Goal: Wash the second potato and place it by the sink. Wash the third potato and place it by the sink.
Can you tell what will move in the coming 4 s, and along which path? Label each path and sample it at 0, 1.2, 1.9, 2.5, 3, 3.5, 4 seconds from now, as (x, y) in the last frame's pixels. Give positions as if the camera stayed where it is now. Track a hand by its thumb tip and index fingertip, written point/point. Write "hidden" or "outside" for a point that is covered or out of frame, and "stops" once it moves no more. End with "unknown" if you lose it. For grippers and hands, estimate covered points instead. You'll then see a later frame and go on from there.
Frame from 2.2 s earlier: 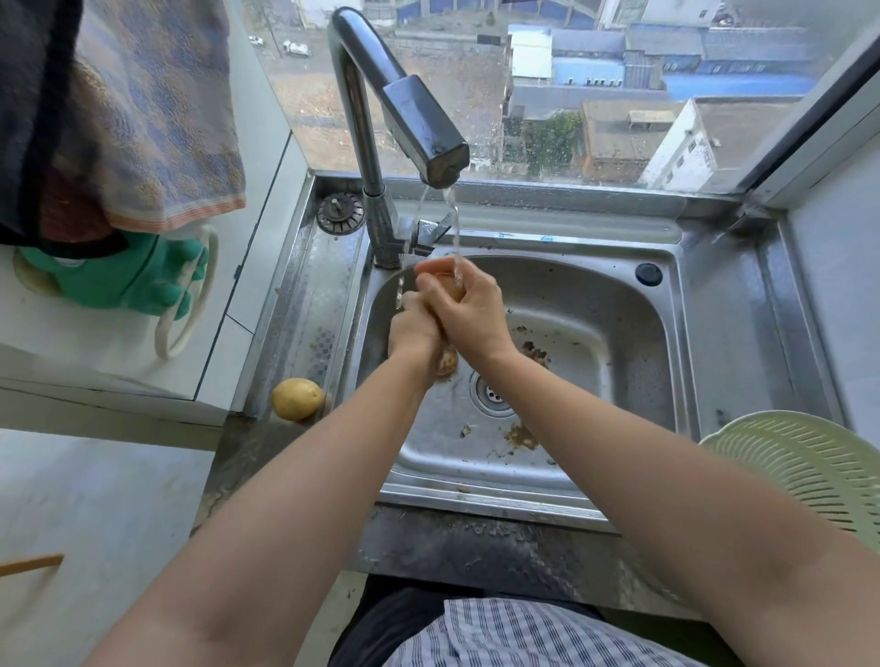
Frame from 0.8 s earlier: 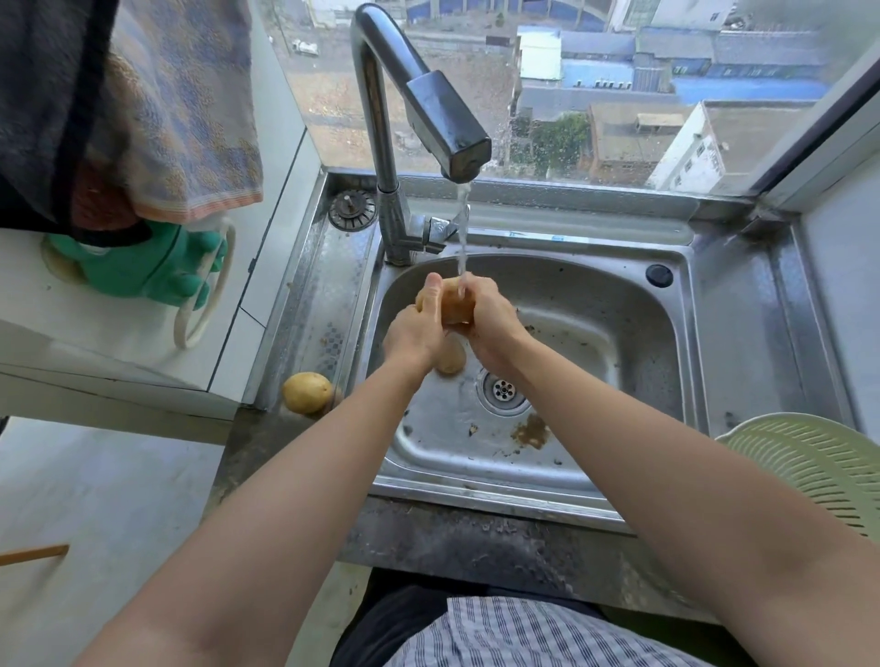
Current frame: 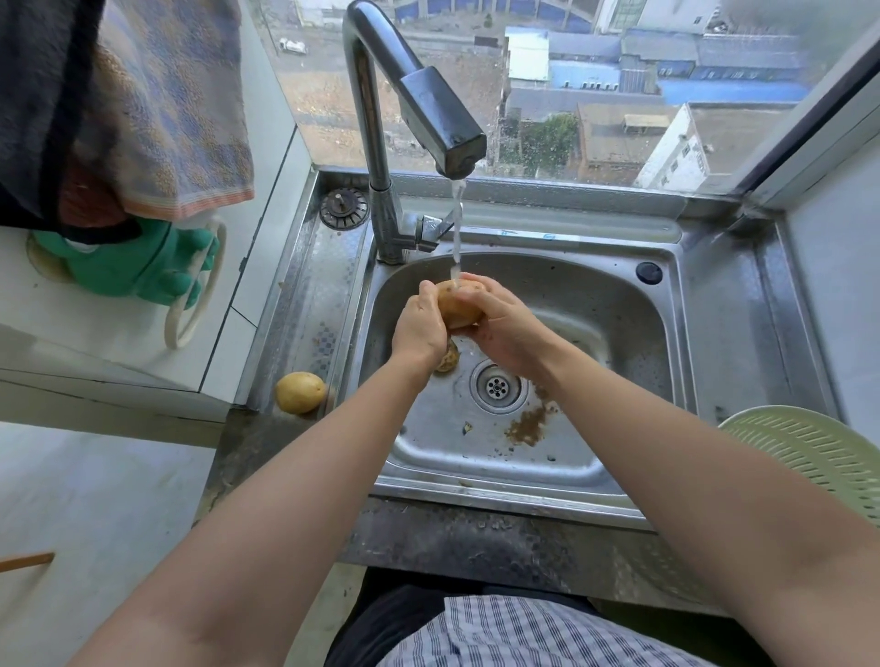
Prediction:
oval brown-spotted potato: (458, 304) (446, 296) (450, 314) (324, 342) (315, 359) stops
left hand: (419, 281)/(456, 305) (404, 276)/(432, 306) (414, 309)/(412, 302) (328, 393)/(294, 366) (351, 354)/(351, 344) (434, 340)/(428, 348) (423, 334)/(422, 347)
right hand: (453, 292)/(449, 282) (433, 296)/(435, 277) (428, 278)/(453, 296) (302, 361)/(321, 326) (381, 336)/(368, 343) (441, 362)/(437, 350) (435, 346)/(445, 344)

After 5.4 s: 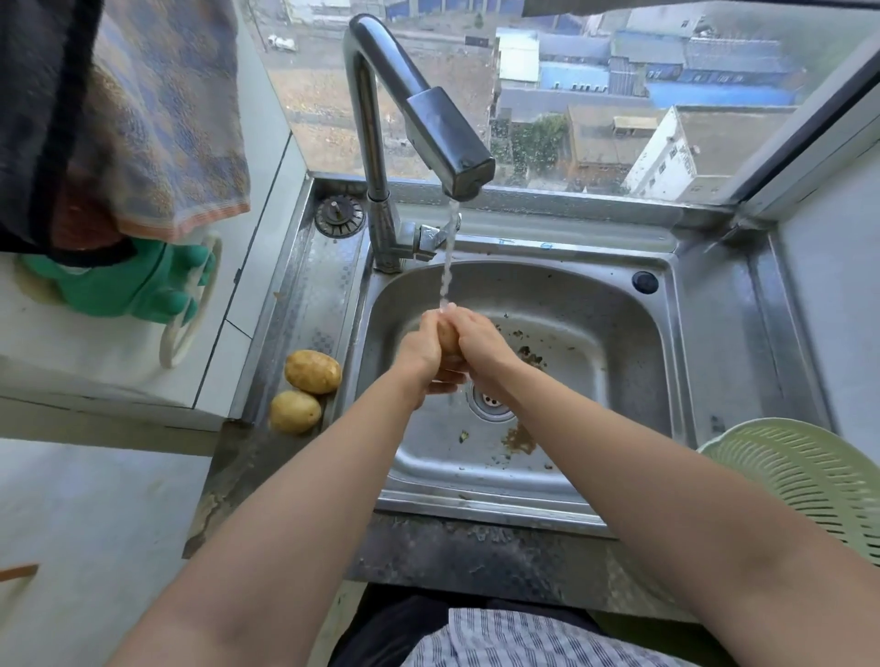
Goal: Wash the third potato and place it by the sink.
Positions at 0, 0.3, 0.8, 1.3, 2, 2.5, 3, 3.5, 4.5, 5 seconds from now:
smooth yellow-brown potato: (448, 338) (451, 326) (430, 325) (445, 329) (440, 332) (429, 325) (438, 320) (456, 323) (441, 315) (442, 310)
left hand: (431, 308)/(463, 346) (433, 291)/(455, 333) (405, 306)/(437, 342) (425, 305)/(450, 332) (415, 308)/(452, 344) (417, 317)/(437, 337) (416, 301)/(458, 333) (436, 288)/(467, 335) (410, 304)/(439, 338) (404, 295)/(443, 345)
right hand: (446, 312)/(428, 330) (450, 297)/(433, 315) (432, 310)/(420, 308) (445, 300)/(438, 309) (442, 302)/(431, 312) (428, 304)/(421, 300) (436, 297)/(428, 295) (457, 281)/(438, 296) (427, 299)/(426, 293) (422, 299)/(424, 294)

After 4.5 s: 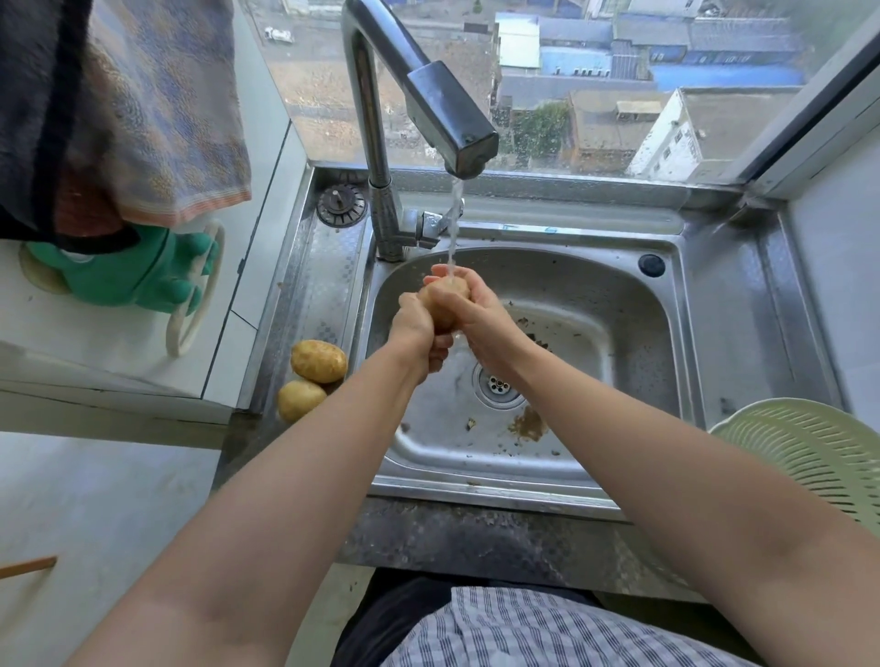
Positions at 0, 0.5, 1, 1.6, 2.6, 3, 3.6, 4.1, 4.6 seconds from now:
smooth yellow-brown potato: (445, 301) (446, 296) (448, 305) (451, 308) (463, 294) (456, 296) (453, 301) (462, 308) (457, 302)
left hand: (414, 291)/(445, 324) (408, 282)/(449, 332) (422, 277)/(458, 325) (419, 275)/(450, 323) (442, 275)/(459, 304) (443, 272)/(456, 308) (424, 282)/(446, 312) (452, 267)/(462, 298) (442, 269)/(461, 288)
right hand: (432, 285)/(430, 279) (426, 285)/(428, 280) (444, 279)/(434, 281) (440, 282)/(432, 282) (471, 263)/(450, 281) (454, 262)/(450, 286) (474, 273)/(462, 292) (484, 281)/(460, 314) (476, 265)/(441, 315)

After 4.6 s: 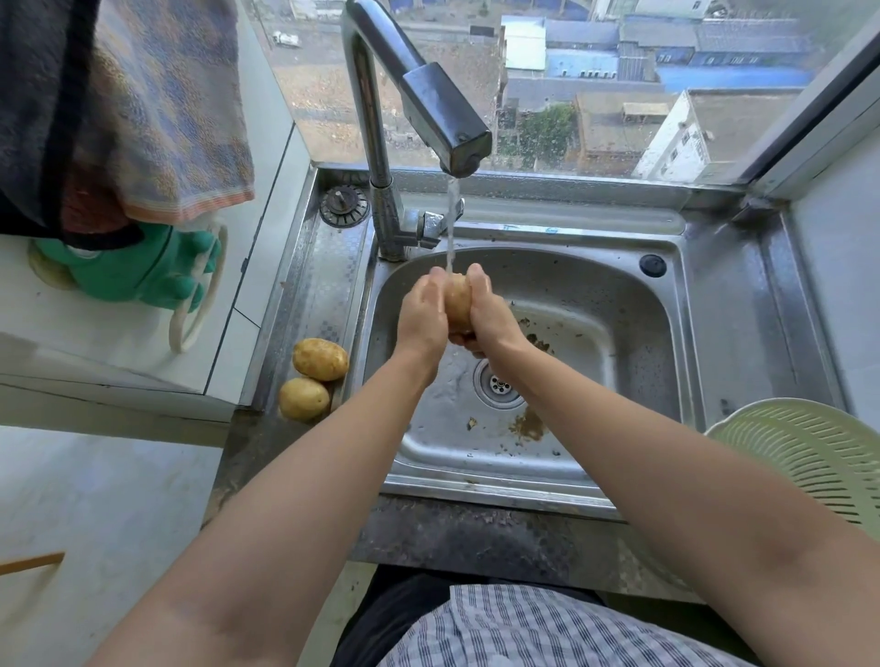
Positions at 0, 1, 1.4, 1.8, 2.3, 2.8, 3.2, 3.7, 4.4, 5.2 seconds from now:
smooth yellow-brown potato: (457, 301) (457, 299) (455, 295) (442, 278) (450, 286) (451, 303) (437, 288) (447, 297) (441, 291) (447, 298)
left hand: (442, 269)/(461, 288) (444, 265)/(467, 271) (441, 268)/(455, 277) (405, 239)/(436, 276) (408, 257)/(445, 296) (422, 289)/(450, 310) (421, 257)/(450, 309) (423, 267)/(449, 314) (410, 284)/(438, 319) (434, 261)/(456, 279)
right hand: (476, 264)/(441, 314) (474, 271)/(447, 311) (452, 260)/(447, 304) (471, 268)/(454, 286) (435, 277)/(438, 267) (464, 267)/(451, 260) (437, 263)/(425, 276) (441, 276)/(427, 274) (438, 264)/(423, 269) (449, 265)/(426, 312)

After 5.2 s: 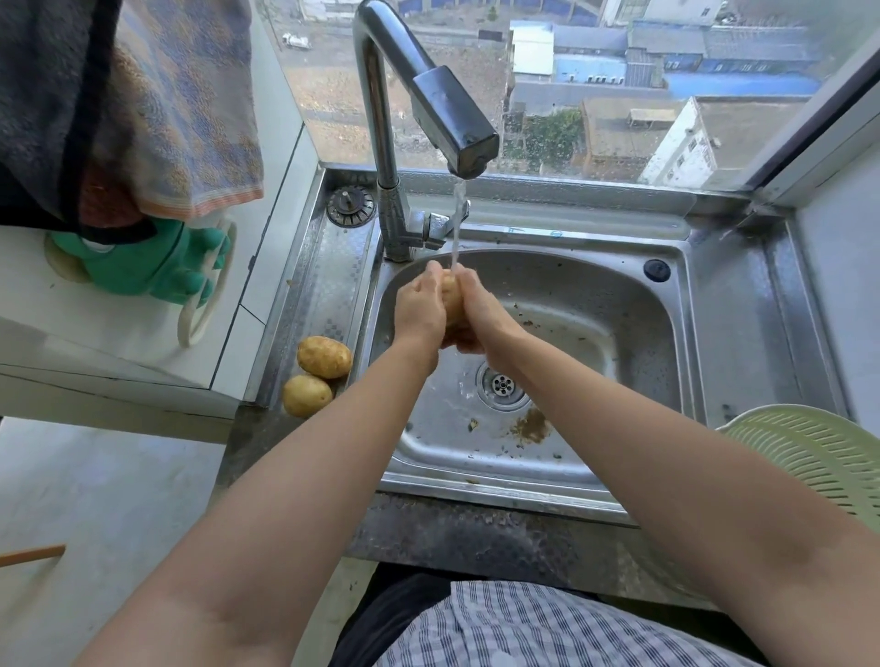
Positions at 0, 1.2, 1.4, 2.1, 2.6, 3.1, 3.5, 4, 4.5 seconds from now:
smooth yellow-brown potato: (451, 298) (457, 295) (462, 294) (442, 278) (435, 282) (445, 283) (435, 284) (444, 286) (440, 297)
left hand: (439, 261)/(461, 279) (458, 263)/(476, 277) (463, 275)/(475, 267) (424, 246)/(453, 266) (397, 260)/(437, 284) (411, 274)/(440, 315) (413, 271)/(445, 313) (420, 265)/(451, 314) (413, 280)/(447, 297)
right hand: (454, 266)/(430, 312) (480, 264)/(453, 296) (487, 266)/(456, 303) (452, 246)/(445, 289) (464, 255)/(441, 276) (418, 265)/(424, 272) (423, 266)/(416, 261) (443, 251)/(433, 249) (439, 257)/(433, 251)

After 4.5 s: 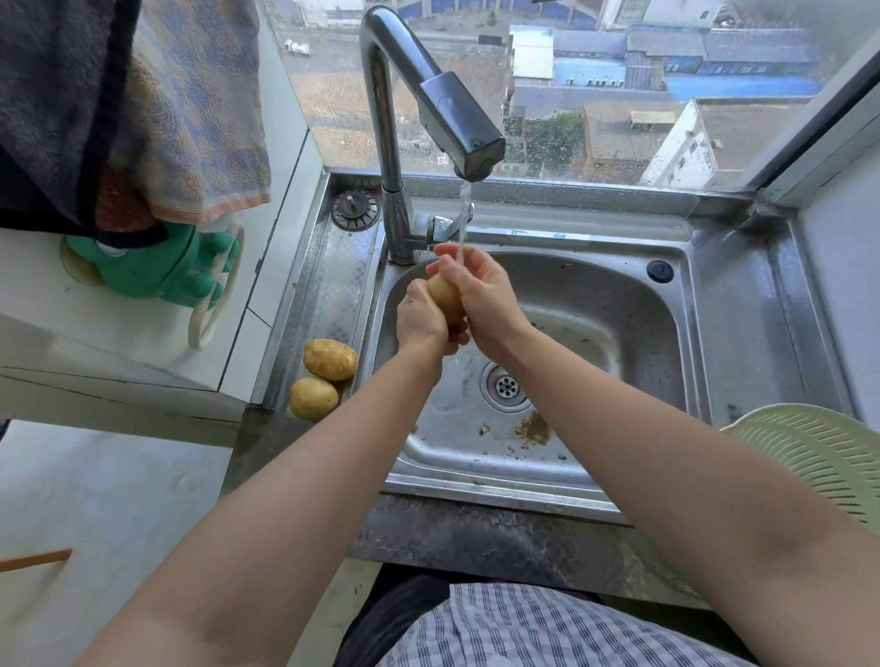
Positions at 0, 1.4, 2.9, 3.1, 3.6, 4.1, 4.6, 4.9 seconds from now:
smooth yellow-brown potato: (445, 298) (461, 289) (484, 283) (467, 299) (491, 295) (377, 299) (475, 304) (440, 318)
left hand: (418, 282)/(452, 298) (456, 270)/(458, 284) (465, 273)/(484, 294) (459, 264)/(465, 261) (484, 262)/(493, 271) (359, 270)/(366, 286) (468, 274)/(463, 285) (431, 289)/(440, 311)
right hand: (444, 259)/(438, 254) (469, 250)/(442, 269) (503, 241)/(480, 273) (466, 265)/(449, 284) (481, 260)/(471, 268) (427, 255)/(421, 258) (461, 285)/(448, 282) (442, 286)/(435, 314)

